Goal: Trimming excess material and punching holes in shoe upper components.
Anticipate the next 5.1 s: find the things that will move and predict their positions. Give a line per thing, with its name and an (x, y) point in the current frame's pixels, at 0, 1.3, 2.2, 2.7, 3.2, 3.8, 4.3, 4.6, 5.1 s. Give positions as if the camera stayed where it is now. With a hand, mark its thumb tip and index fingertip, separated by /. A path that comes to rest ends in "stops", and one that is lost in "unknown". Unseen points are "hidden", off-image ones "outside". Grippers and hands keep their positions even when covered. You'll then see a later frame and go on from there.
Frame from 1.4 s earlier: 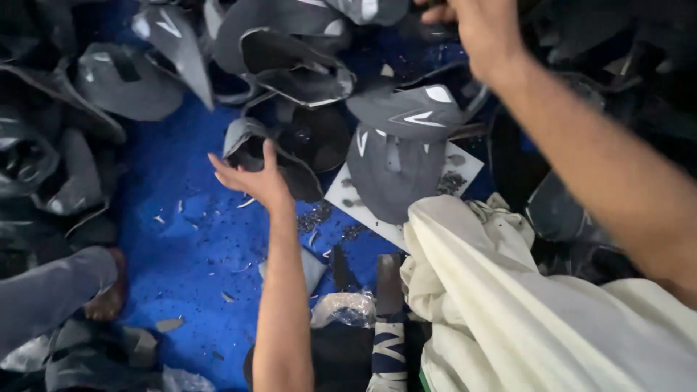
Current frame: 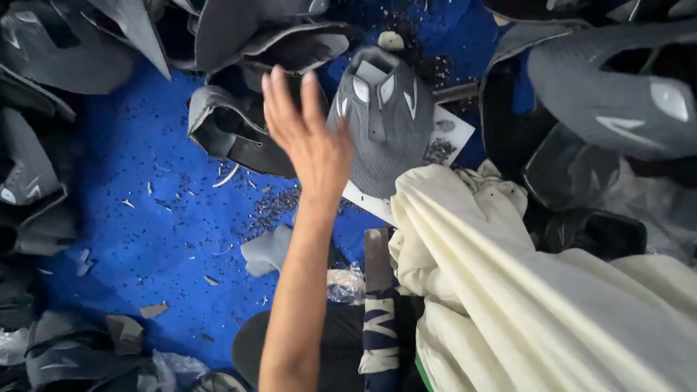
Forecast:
flat metal bar with cloth-wrapped handle: (379, 305) (379, 305) (380, 300) (308, 360) (338, 234) (351, 204) (365, 204) (327, 334) (292, 232)
small metal hole punch: hidden (500, 142) (389, 121) (389, 142) (391, 108) (397, 86) (391, 93) (387, 90) (389, 71)
left hand: (343, 116)/(313, 79) (239, 29)/(210, 13) (396, 326)/(359, 289) (377, 306)/(327, 278) (384, 268)/(358, 270) (386, 240)/(361, 235) (393, 232)/(369, 225) (388, 251)/(346, 240) (382, 265)/(351, 261)
right hand: (595, 132)/(614, 98) (476, 154)/(472, 137) (383, 127)/(379, 126) (384, 145)/(370, 135) (384, 107)/(383, 113) (384, 99)/(380, 100) (380, 94)/(373, 97) (380, 99)/(374, 100) (384, 63)/(381, 70)

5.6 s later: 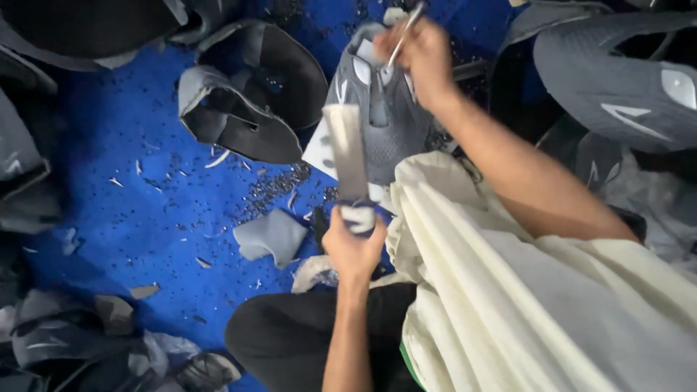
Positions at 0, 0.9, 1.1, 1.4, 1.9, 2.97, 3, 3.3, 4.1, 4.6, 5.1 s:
flat metal bar with cloth-wrapped handle: (352, 183) (313, 198) (239, 346) (339, 172) (345, 154) (289, 296) (312, 203) (353, 277) (363, 281) stops
small metal hole punch: (404, 35) (358, 83) (353, 80) hidden hidden (355, 52) (355, 62) (434, 23) (478, 75) (467, 88) (472, 94)
gray shoe upper: (236, 114) (236, 114) (236, 114) (236, 114) (236, 114) (236, 114) (236, 114) (236, 114) (236, 114) (236, 114) (210, 113)
white square cutting board: (383, 137) (383, 137) (383, 137) (383, 137) (383, 137) (383, 137) (383, 137) (383, 137) (401, 120) (392, 119) (385, 139)
left hand: (377, 207)/(355, 200) (357, 223)/(334, 222) (348, 279)/(311, 280) (364, 209)/(341, 205) (368, 198)/(342, 197) (355, 199)/(332, 186) (359, 181)/(337, 165) (359, 296)/(342, 294) (342, 114)/(321, 88) (356, 122)/(327, 86) (193, 104)/(190, 93)
right hand: (395, 27)/(386, 32) (349, 87)/(343, 91) (346, 80)/(343, 82) (352, 105)/(341, 103) (349, 95)/(342, 91) (354, 56)/(348, 50) (354, 62)/(346, 55) (421, 26)/(409, 20) (474, 77)/(467, 59) (470, 93)/(460, 77) (455, 99)/(442, 96)

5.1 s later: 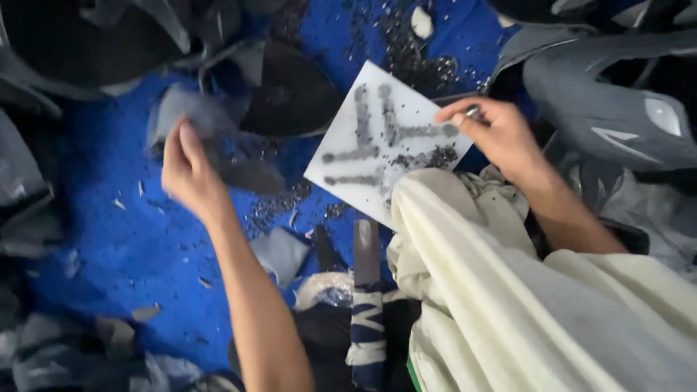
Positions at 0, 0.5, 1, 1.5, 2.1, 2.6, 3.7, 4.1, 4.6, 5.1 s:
flat metal bar with cloth-wrapped handle: (367, 299) (367, 299) (367, 299) (367, 299) (357, 305) (319, 337) (286, 354) (287, 210) (317, 200) (355, 204)
small metal hole punch: (473, 112) hidden hidden hidden (381, 116) (383, 158) (379, 92) (381, 74) (387, 57) (401, 58)
gray shoe upper: (212, 142) (412, 131) (377, 86) (378, 130) (375, 142) stops
left hand: (196, 131)/(193, 121) (374, 202)/(335, 176) (327, 139)/(346, 107) (380, 215)/(392, 184) (381, 331)/(343, 302) (387, 263)/(363, 255) (369, 259)/(338, 257) (368, 243)/(337, 240) (374, 237)/(345, 231) (387, 231)/(357, 223)
right hand: (455, 117)/(443, 115) (436, 147)/(426, 134) (430, 77)/(393, 65) (422, 169)/(410, 146) (378, 121)/(376, 122) (383, 153)/(367, 147) (373, 102)/(369, 105) (375, 73)/(370, 77) (383, 48)/(380, 56) (398, 43)/(390, 52)

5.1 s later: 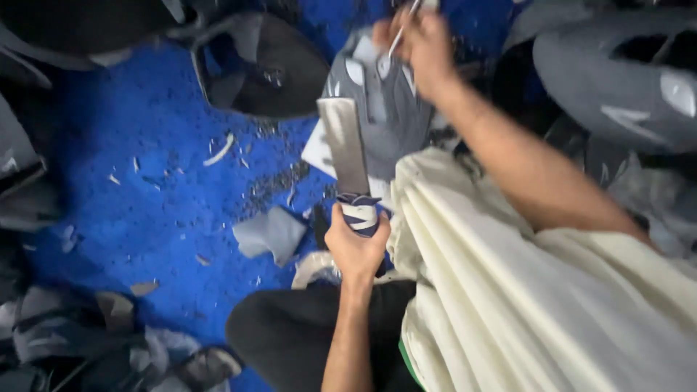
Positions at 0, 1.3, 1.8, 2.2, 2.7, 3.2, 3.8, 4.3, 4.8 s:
flat metal bar with cloth-wrapped handle: (352, 180) (337, 177) (341, 168) (344, 157) (320, 181) (362, 292) stops
small metal hole punch: (402, 30) (355, 86) (355, 74) (351, 66) (346, 55) (401, 130) (394, 166) hidden hidden
gray shoe upper: (259, 65) (259, 65) (259, 65) (259, 65) (259, 65) (259, 65) (259, 65) (377, 107) (353, 30)
left hand: (384, 209)/(355, 201) (368, 208)/(344, 204) (369, 199)/(346, 196) (365, 197)/(341, 195) (358, 177)/(330, 169) (339, 183)/(307, 172) (248, 101)/(223, 56) (416, 190)/(398, 155) (310, 62)/(311, 34)
right hand: (399, 14)/(391, 24) (350, 91)/(346, 94) (349, 72)/(345, 74) (350, 92)/(342, 85) (344, 58)/(341, 52) (401, 121)/(394, 132) (388, 160)/(388, 175) (419, 139)/(414, 125) unknown

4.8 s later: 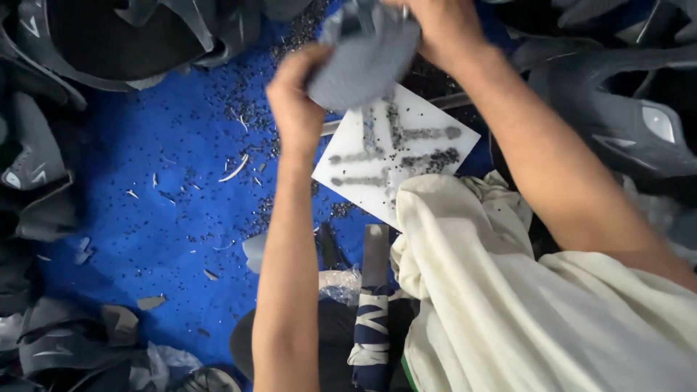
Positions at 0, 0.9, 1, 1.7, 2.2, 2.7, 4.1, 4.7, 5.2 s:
flat metal bar with cloth-wrapped handle: (372, 305) (372, 305) (372, 305) (372, 305) (371, 267) (358, 265) (339, 184) (322, 175) (348, 172)
small metal hole punch: hidden hidden hidden hidden (405, 88) (385, 108) (396, 71) (385, 59) (392, 50)
gray shoe upper: (365, 52) (377, 109) stops
left hand: (322, 80)/(325, 55) (391, 191)/(389, 156) (393, 191)/(385, 154) (391, 188)/(379, 157) (391, 294)/(352, 262) (382, 294)/(345, 256) (377, 222)/(352, 217) (373, 216)/(347, 213) (381, 207)/(355, 203)

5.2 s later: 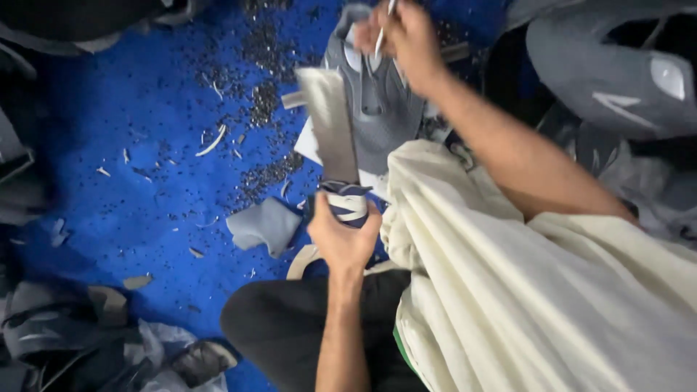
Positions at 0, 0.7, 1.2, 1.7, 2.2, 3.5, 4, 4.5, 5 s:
flat metal bar with cloth-wrapped handle: (339, 163) (316, 199) (302, 318) (281, 342) (227, 302) (289, 305) (363, 280) stops
small metal hole punch: (384, 27) (369, 55) (351, 101) (355, 76) (360, 59) (353, 50) (406, 107) (392, 167) (422, 121)
left hand: (374, 199)/(347, 194) (359, 226)/(335, 220) (351, 257)/(319, 257) (350, 260)/(317, 261) (347, 237)/(310, 234) (357, 219)/(310, 218) (344, 238)/(324, 230) (186, 61)/(158, 49) (244, 86)/(236, 88)
right hand: (378, 26)/(373, 36) (362, 50)/(358, 54) (349, 107)/(344, 105) (349, 79)/(347, 83) (352, 61)/(349, 67) (353, 50)/(345, 54) (409, 97)/(401, 106) (392, 159)/(384, 171) (421, 126)/(408, 126)

